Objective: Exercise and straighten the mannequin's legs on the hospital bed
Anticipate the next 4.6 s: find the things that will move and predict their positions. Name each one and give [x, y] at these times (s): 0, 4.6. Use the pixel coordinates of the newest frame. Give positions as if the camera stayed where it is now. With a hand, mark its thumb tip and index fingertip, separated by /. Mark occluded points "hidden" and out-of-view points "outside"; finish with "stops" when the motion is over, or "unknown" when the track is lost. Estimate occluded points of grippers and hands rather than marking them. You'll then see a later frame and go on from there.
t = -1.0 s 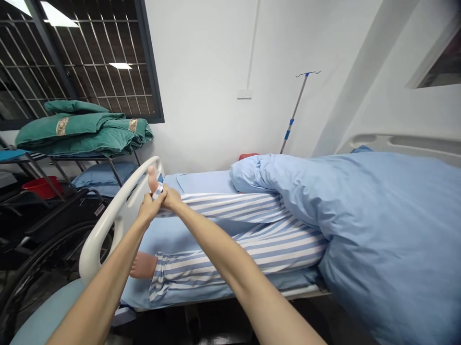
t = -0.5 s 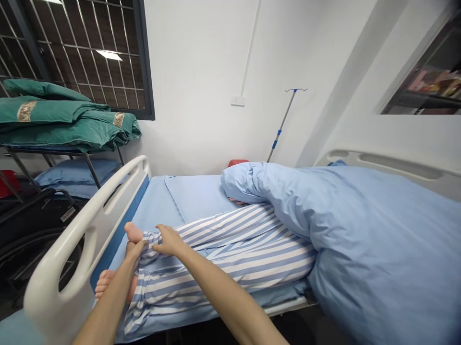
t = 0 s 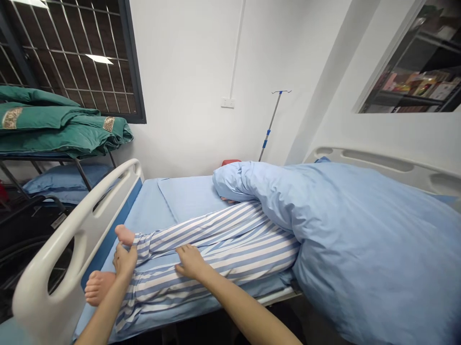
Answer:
mannequin's left leg in striped pajamas: [216, 268] [246, 232]
left hand: [135, 241]/[122, 241] [154, 199]/[134, 183]
right hand: [176, 267]/[176, 253] [150, 207]/[155, 196]

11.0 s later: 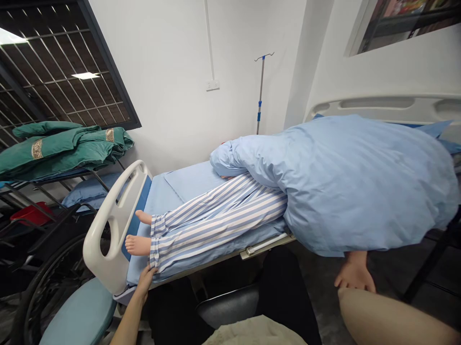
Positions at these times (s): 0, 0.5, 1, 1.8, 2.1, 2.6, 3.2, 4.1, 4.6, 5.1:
mannequin's right leg in striped pajamas: [202, 205] [202, 205] [202, 205] [202, 205] [202, 205] [205, 199] [204, 191] [215, 166] [202, 186] [215, 164]
left hand: [155, 268]/[158, 265] [156, 269]/[159, 269] [157, 270]/[157, 269] [162, 221]/[160, 218] [168, 217]/[170, 217] [176, 218]/[178, 208] [167, 207]/[168, 202] [194, 202]/[192, 197] [166, 196]/[167, 192] [191, 198]/[188, 192]

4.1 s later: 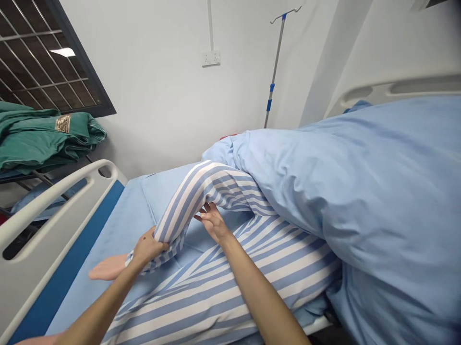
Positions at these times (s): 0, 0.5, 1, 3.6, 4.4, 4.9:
mannequin's right leg in striped pajamas: [202, 182] [174, 219] [199, 180] [178, 218] [182, 230] [175, 239]
mannequin's left leg in striped pajamas: [220, 292] [220, 292] [220, 292] [220, 292] [220, 292] [212, 301]
left hand: [163, 243]/[162, 231] [99, 246]/[109, 231] [153, 241]/[151, 227] [109, 240]/[116, 225] [128, 256]/[134, 240] outside/[127, 315]
right hand: [203, 215]/[201, 202] [175, 233]/[173, 236] [197, 218]/[197, 199] [180, 250]/[183, 239] [197, 252]/[190, 248] [198, 251]/[193, 249]

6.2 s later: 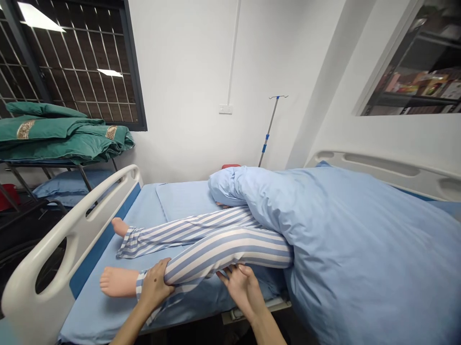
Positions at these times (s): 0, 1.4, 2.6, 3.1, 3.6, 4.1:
mannequin's left leg in striped pajamas: [220, 250] [209, 257] [199, 266] [212, 259] [218, 264] [199, 267]
left hand: [165, 286]/[169, 261] [143, 284]/[155, 261] [125, 282]/[144, 262] [155, 291]/[162, 270] [154, 292]/[162, 271] [122, 282]/[139, 264]
right hand: [239, 267]/[236, 264] [238, 277]/[237, 273] [222, 285]/[222, 285] [242, 276]/[239, 273] [241, 276]/[240, 275] [221, 280]/[219, 281]

